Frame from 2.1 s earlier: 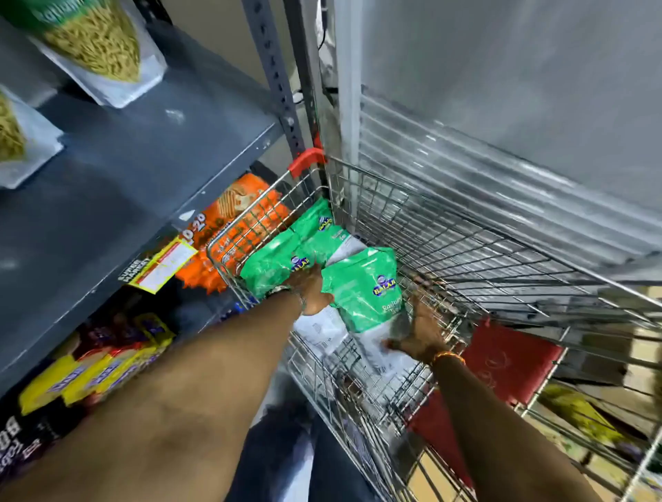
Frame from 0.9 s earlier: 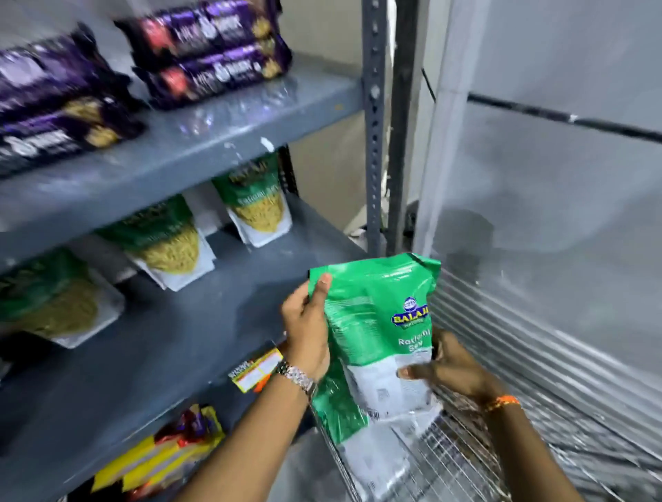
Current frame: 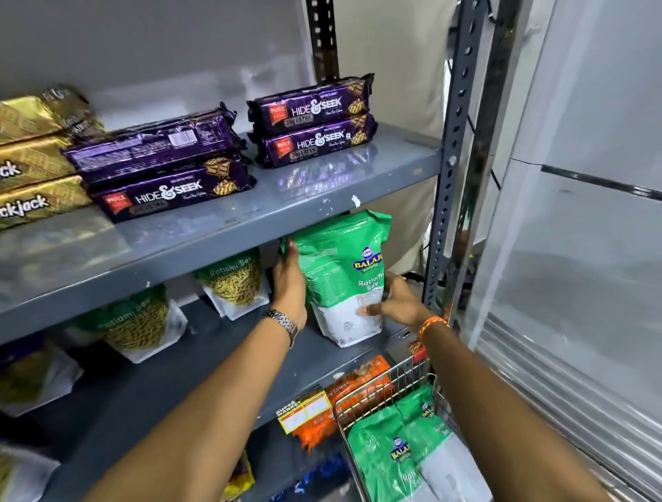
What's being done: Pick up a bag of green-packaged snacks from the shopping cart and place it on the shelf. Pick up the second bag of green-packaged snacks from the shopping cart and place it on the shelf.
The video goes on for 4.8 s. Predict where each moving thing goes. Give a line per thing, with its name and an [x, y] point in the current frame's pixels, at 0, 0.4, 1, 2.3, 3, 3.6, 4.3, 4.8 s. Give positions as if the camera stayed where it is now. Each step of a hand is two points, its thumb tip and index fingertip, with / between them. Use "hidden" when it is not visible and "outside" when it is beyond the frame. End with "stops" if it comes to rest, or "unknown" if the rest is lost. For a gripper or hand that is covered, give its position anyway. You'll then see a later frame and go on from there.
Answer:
green Balaji snack bag: [437, 443] [437, 443] [437, 443] [441, 442] [453, 455] [485, 468] [274, 332] [264, 314]
left hand: [295, 245]/[296, 246] [319, 306]/[329, 309] [323, 306]/[333, 308] [423, 426]/[422, 447] [430, 427]/[422, 455] [465, 436]/[449, 426] [236, 317]/[243, 324] [221, 302]/[225, 303]
right hand: [366, 312]/[367, 279] [373, 249]/[367, 255] [379, 340]/[371, 297] [452, 483]/[470, 455] outside/[478, 482] outside [290, 401]/[300, 342] [281, 368]/[295, 315]

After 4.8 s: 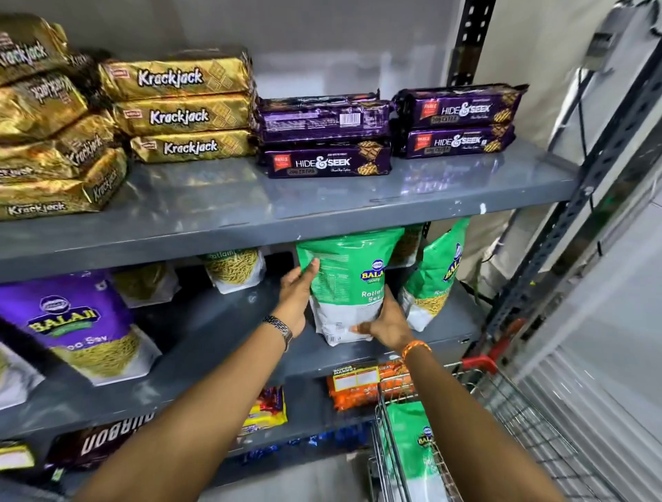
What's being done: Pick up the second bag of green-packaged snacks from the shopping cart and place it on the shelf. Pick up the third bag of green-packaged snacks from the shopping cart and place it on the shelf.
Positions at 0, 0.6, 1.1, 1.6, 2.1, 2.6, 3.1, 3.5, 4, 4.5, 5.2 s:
green Balaji snack bag: [414, 451] [414, 451] [414, 451] [414, 451] [414, 451] [414, 451] [428, 468] [481, 484] [507, 462] [321, 384] [229, 314]
left hand: [323, 265]/[320, 266] [304, 281]/[322, 289] [306, 299]/[331, 308] [301, 307]/[313, 305] [294, 308]/[307, 308] [423, 384]/[435, 396] [437, 401]/[449, 418] [481, 429]/[461, 427] [490, 400]/[480, 398] [286, 344]/[300, 339] [177, 289]/[182, 289]
right hand: [352, 335]/[370, 293] [371, 352]/[370, 316] [348, 364]/[351, 311] [367, 328]/[373, 287] [373, 355]/[377, 312] [445, 491]/[460, 469] [421, 501]/outside outside outside/[533, 496] [334, 435]/[356, 374] [238, 348]/[260, 302]

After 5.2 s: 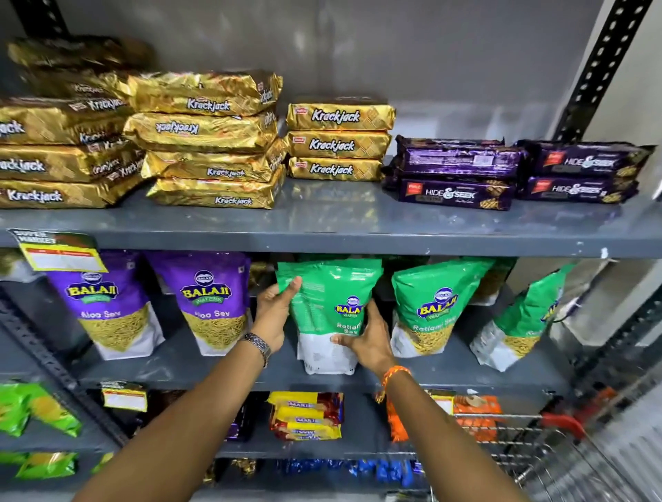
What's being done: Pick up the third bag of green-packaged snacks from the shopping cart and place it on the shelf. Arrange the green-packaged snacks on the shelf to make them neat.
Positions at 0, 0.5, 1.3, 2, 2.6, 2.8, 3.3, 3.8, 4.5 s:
green Balaji snack bag: [522, 321] [522, 321] [522, 321] [522, 321] [522, 321] [522, 321] [522, 321] [527, 311] [542, 308]
green Balaji snack bag: [432, 306] [432, 306] [432, 306] [432, 305] [423, 302] [422, 303] stops
green Balaji snack bag: [330, 313] [332, 312] [315, 307] [318, 303] [313, 303] stops
left hand: [300, 281]/[304, 281] [315, 314]/[324, 323] [328, 330]/[308, 314] [317, 324]/[306, 305] [324, 347]/[306, 319] [320, 350]/[294, 319] [422, 354]/[382, 312] [416, 345]/[409, 325] [423, 347]/[407, 324]
right hand: [333, 344]/[356, 307] [345, 377]/[348, 327] [334, 387]/[330, 333] [419, 356]/[452, 314] [415, 345]/[424, 323] [419, 351]/[432, 318] [484, 364]/[540, 343] [485, 349]/[538, 330] [488, 348]/[555, 339]

